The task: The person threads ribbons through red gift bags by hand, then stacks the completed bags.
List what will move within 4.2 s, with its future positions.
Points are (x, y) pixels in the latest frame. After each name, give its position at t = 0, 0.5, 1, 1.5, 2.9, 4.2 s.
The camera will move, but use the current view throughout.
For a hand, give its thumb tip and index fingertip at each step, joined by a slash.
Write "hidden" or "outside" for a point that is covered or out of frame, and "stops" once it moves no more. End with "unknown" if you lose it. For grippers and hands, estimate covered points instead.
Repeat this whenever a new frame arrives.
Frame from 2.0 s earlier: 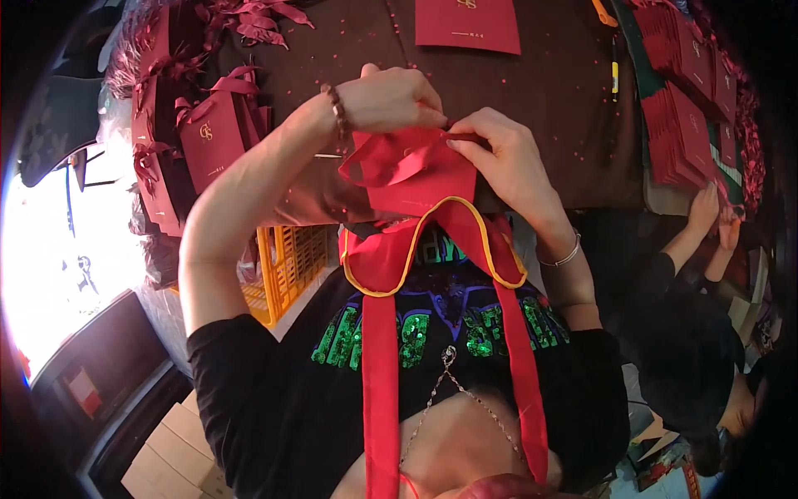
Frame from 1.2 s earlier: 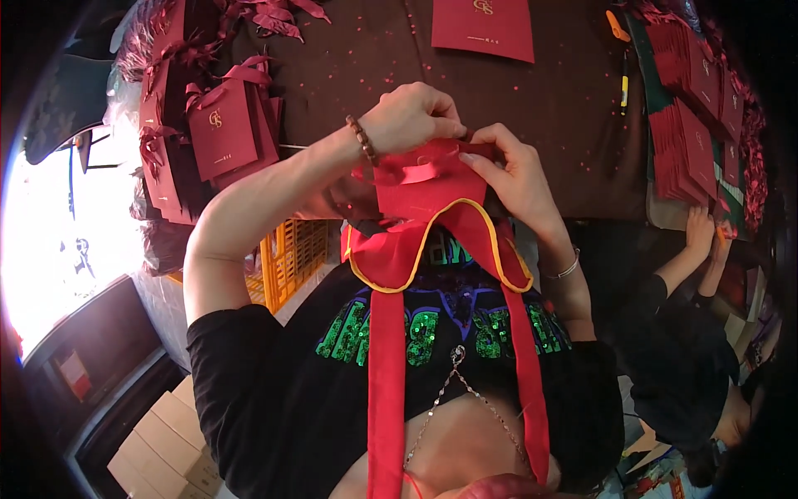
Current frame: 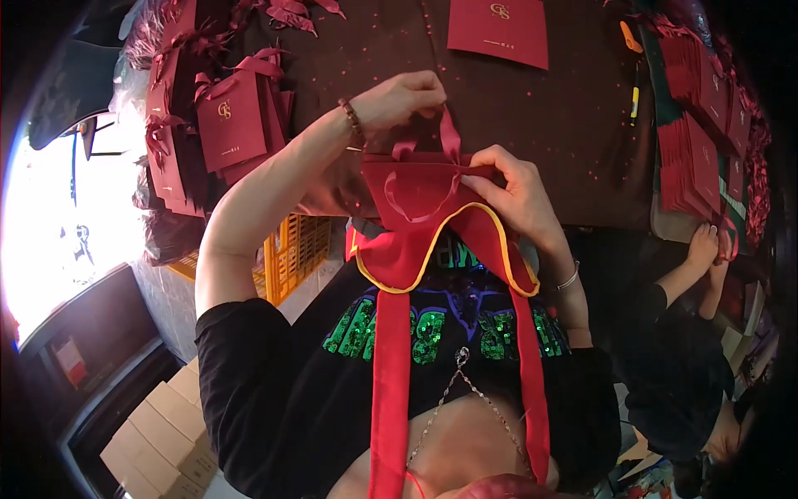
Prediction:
red paper gift bag with gold logo: (424, 190) (429, 185) (480, 138) (462, 137) (489, 131) (465, 159)
red satin ribbon: (449, 135) (455, 96) (465, 60) (512, 80) (478, 44) (487, 85)
red satin ribbon: hidden hidden hidden hidden (374, 54) (345, 103)
left hand: (444, 93)/(442, 100) (435, 32)/(448, 35) (457, 76)/(451, 63) outside (442, 21)/(429, 12) (437, 148)/(443, 138)
right hand: (466, 177)/(472, 166) (477, 176)/(484, 160) (522, 98)/(523, 83) (478, 110)/(480, 103) (466, 94)/(471, 72) (481, 133)/(473, 111)

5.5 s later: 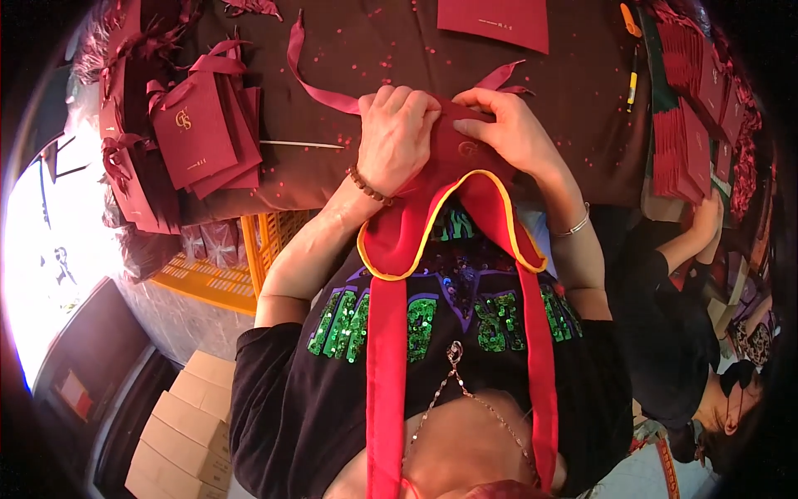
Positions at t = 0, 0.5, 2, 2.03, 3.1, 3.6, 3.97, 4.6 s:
red paper gift bag with gold logo: (456, 150) (456, 149) (434, 156) (433, 157) (431, 152) (439, 150) (451, 134) (454, 134)
red satin ribbon: (499, 79) (498, 78) (469, 79) (468, 79) (451, 88) (453, 82) (473, 61) (475, 62)
red satin ribbon: (319, 94) (319, 94) (306, 86) (306, 86) (337, 75) (390, 117) (340, 97) (349, 78)
left hand: (433, 113)/(432, 109) (434, 112)/(431, 109) (428, 102)/(427, 95) (425, 95)/(424, 92) (411, 113)/(405, 109) (373, 125)/(388, 87) (260, 138)/(275, 105) (299, 95)/(298, 84)
right hand: (460, 124)/(456, 105) (459, 123)/(452, 103) (443, 134)/(450, 112) (442, 136)/(449, 114) (466, 145)/(475, 125) (485, 134)/(485, 119) (499, 116)/(500, 104) (502, 112)/(502, 101)

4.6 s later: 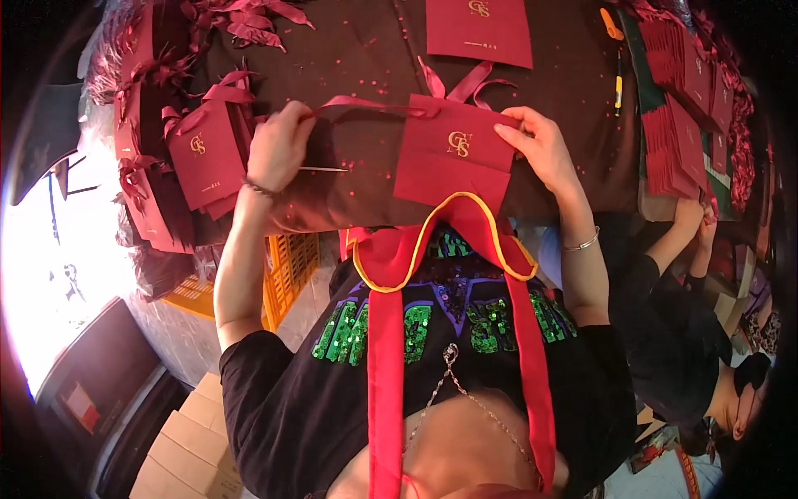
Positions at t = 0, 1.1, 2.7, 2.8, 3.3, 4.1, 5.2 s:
red paper gift bag with gold logo: (455, 152) (447, 159) (452, 159) (454, 162) (445, 170) (446, 173) (404, 180)
red satin ribbon: (471, 82) (434, 88) (432, 89) (431, 92) (431, 95) (441, 92) hidden
red satin ribbon: (355, 104) (358, 145) (364, 154) (362, 153) (355, 150) (360, 140) (395, 207)
left hand: (309, 120)/(308, 110) (442, 146)/(439, 142) (446, 143)/(437, 145) (447, 142)/(439, 145) (442, 150)/(435, 150) (450, 147)/(452, 128) (441, 142)/(423, 138)
right hand: (499, 129)/(499, 118) (465, 135)/(468, 120) (467, 144)/(463, 133) (466, 144)/(462, 132) (464, 157)/(457, 145) (471, 156)/(465, 141) (452, 161)/(455, 151)

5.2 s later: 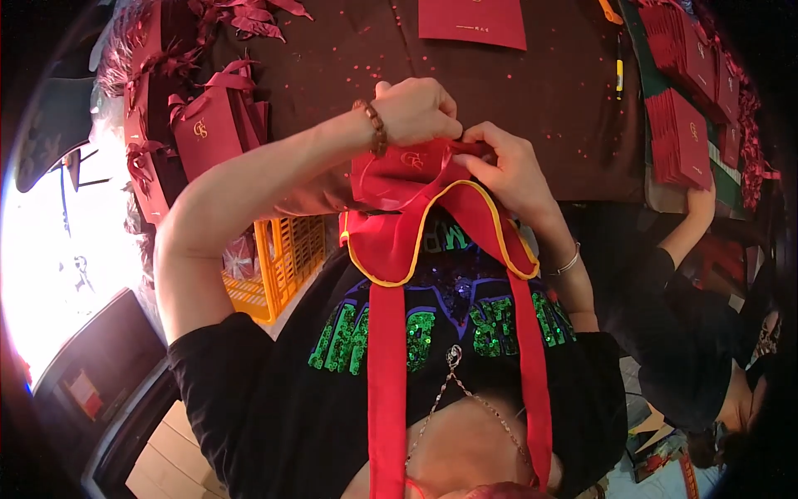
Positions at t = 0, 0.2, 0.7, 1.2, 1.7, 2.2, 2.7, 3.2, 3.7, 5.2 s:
red paper gift bag with gold logo: (411, 171) (410, 169) (406, 160) (413, 135) (350, 150) (223, 144) (197, 144) stops
red satin ribbon: hidden hidden (416, 110) (425, 74) hidden hidden hidden hidden hidden hidden
red satin ribbon: (401, 200) (442, 156) (426, 77) (449, 96) (374, 85) (213, 97) (192, 105) stops
red paper gift bag with gold logo: (471, 20) (471, 20) (471, 20) (471, 20) (471, 20) (471, 20) (469, 11) (466, 73) (462, 78) (452, 145)
red satin ribbon: hidden hidden hidden hidden hidden hidden hidden hidden (383, 66) (352, 81)
left hand: (450, 133)/(433, 130) (439, 93)/(436, 105) (411, 27)/(406, 30) (381, 99)/(385, 86) (327, 168)/(321, 109) (237, 120)/(215, 108) (430, 30)/(406, 9) outside (354, 97)/(352, 96) (427, 109)/(426, 103)
right hand: (462, 153)/(465, 142) (461, 158)/(465, 148) (444, 174)/(447, 137) (458, 139)/(464, 105) (428, 117)/(417, 99) (494, 70)/(490, 56) (510, 44)/(521, 24) (488, 51)/(493, 43) (464, 59)/(468, 32) (454, 114)/(448, 92)

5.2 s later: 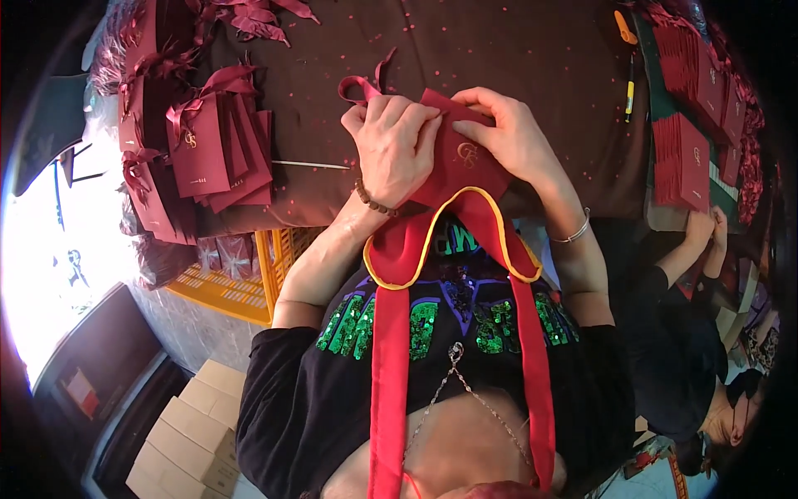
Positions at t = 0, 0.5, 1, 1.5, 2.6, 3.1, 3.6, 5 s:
red paper gift bag with gold logo: (458, 156) (458, 156) (457, 158) (459, 167) (421, 186) (424, 184) (444, 176) (462, 153)
red satin ribbon: (359, 87) (363, 81) (364, 80) (371, 84) (388, 136) (440, 124) (427, 141) (377, 130)
left hand: (434, 119)/(433, 113) (436, 123)/(438, 119) (438, 119)/(438, 116) (438, 131)/(443, 123) (438, 126)/(429, 132) (423, 131)/(424, 119) (423, 138)/(428, 122) (459, 148)/(451, 145)
right hand: (460, 124)/(454, 100) (459, 125)/(456, 102) (461, 128)/(457, 107) (461, 133)/(455, 111) (435, 169)/(436, 150) (448, 153)/(451, 131) (494, 175)/(503, 160) (483, 144)/(483, 126)

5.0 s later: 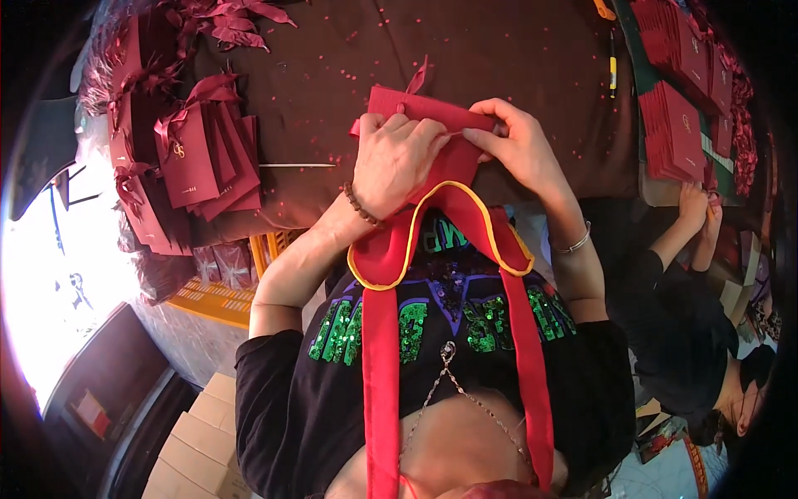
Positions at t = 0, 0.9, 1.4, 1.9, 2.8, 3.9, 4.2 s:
red paper gift bag with gold logo: (446, 143) (452, 151) (448, 156) (447, 156) (442, 158) (391, 178) (391, 178)
red satin ribbon: (359, 127) (356, 128) (353, 124) (355, 119) (349, 121) (377, 165) (377, 162)
left hand: (442, 138)/(435, 136) (443, 134)/(428, 139) (436, 134)/(422, 137) (436, 134)/(428, 134) (437, 133)/(432, 131) (427, 127)/(417, 136) (430, 136)/(416, 136)
right hand: (467, 133)/(466, 115) (461, 134)/(463, 118) (457, 139)/(460, 124) (459, 138)/(467, 125) (460, 138)/(461, 124) (443, 148)/(447, 137) (445, 149)/(449, 139)

